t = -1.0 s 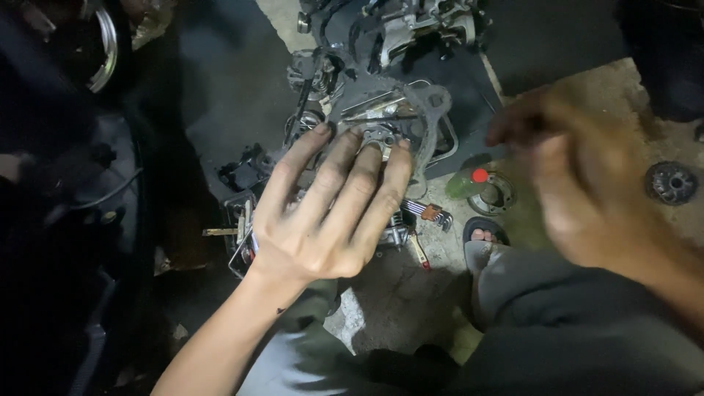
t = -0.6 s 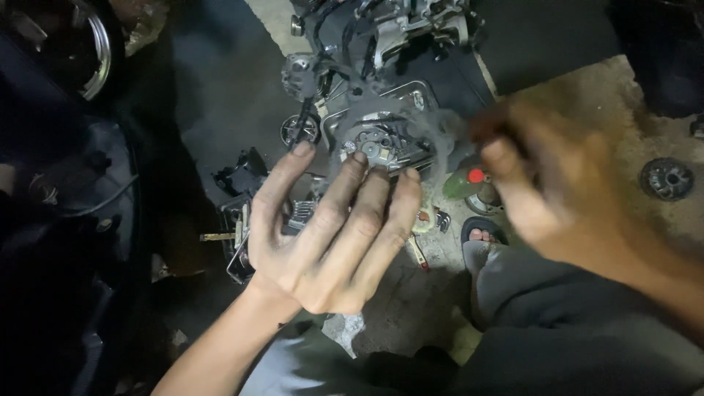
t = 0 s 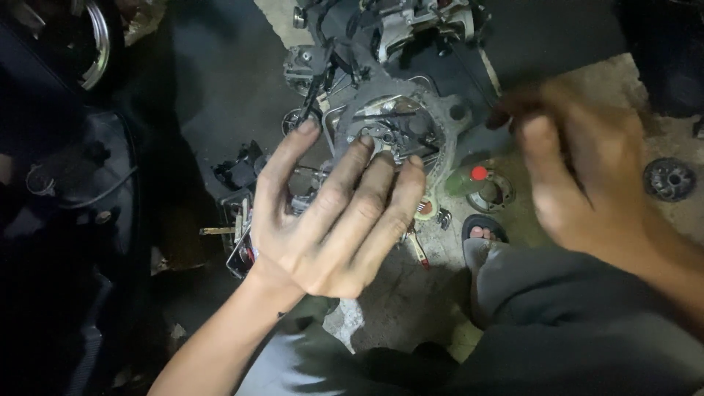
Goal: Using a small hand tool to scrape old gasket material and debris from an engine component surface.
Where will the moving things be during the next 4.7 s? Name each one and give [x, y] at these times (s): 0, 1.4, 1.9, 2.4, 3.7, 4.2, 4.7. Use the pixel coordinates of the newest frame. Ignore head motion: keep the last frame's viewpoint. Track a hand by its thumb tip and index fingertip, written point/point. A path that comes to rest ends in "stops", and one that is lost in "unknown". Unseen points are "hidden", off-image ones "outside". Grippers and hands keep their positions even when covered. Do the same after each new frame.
metal cylinder gasket: [393, 148] [410, 160] [387, 182] [385, 184] [385, 171] stops
red-handled scraper knife: [506, 112] [462, 121] [453, 166] [454, 179] [443, 189] [439, 198] [437, 206]
left hand: [407, 152]/[420, 156] [382, 129]/[392, 127] [373, 132]/[385, 134] [366, 132]/[379, 138] [352, 122]/[368, 119] stops
right hand: [523, 124]/[498, 118] [476, 135]/[476, 103] [499, 172]/[461, 148] [494, 182]/[468, 166] [467, 188]/[453, 180] [468, 202]/[451, 188] [463, 213]/[444, 196]

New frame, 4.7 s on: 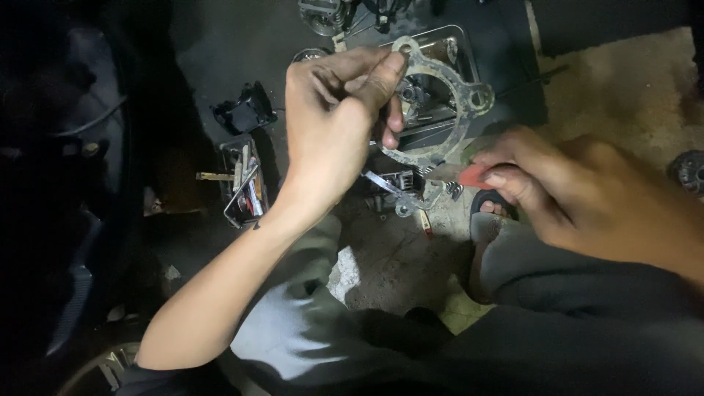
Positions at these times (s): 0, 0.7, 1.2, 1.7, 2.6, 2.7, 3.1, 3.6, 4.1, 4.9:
metal cylinder gasket: [427, 123] [426, 114] [423, 103] [429, 87] [437, 88] [438, 87] [438, 82] [443, 79] [447, 74] [406, 43]
red-handled scraper knife: [471, 176] [466, 187] [474, 170] [507, 173] [515, 153] [523, 149] [503, 164] [499, 165] [512, 160] [554, 109]
left hand: [393, 62]/[413, 57] [389, 53]/[409, 52] [381, 50]/[399, 42] [379, 47]/[397, 54] [387, 50]/[407, 41] [386, 50]/[406, 41] [385, 48]/[405, 47] [393, 55]/[412, 50] [396, 52]/[415, 48] [334, 32]/[353, 30]
right hand: [499, 186]/[482, 166] [498, 197]/[477, 179] [502, 175]/[486, 165] [459, 183]/[464, 135] [462, 155]/[472, 141] [470, 152]/[479, 137] [452, 169]/[455, 139] [447, 172]/[468, 165] [457, 154]/[466, 137] [492, 123]/[538, 150]

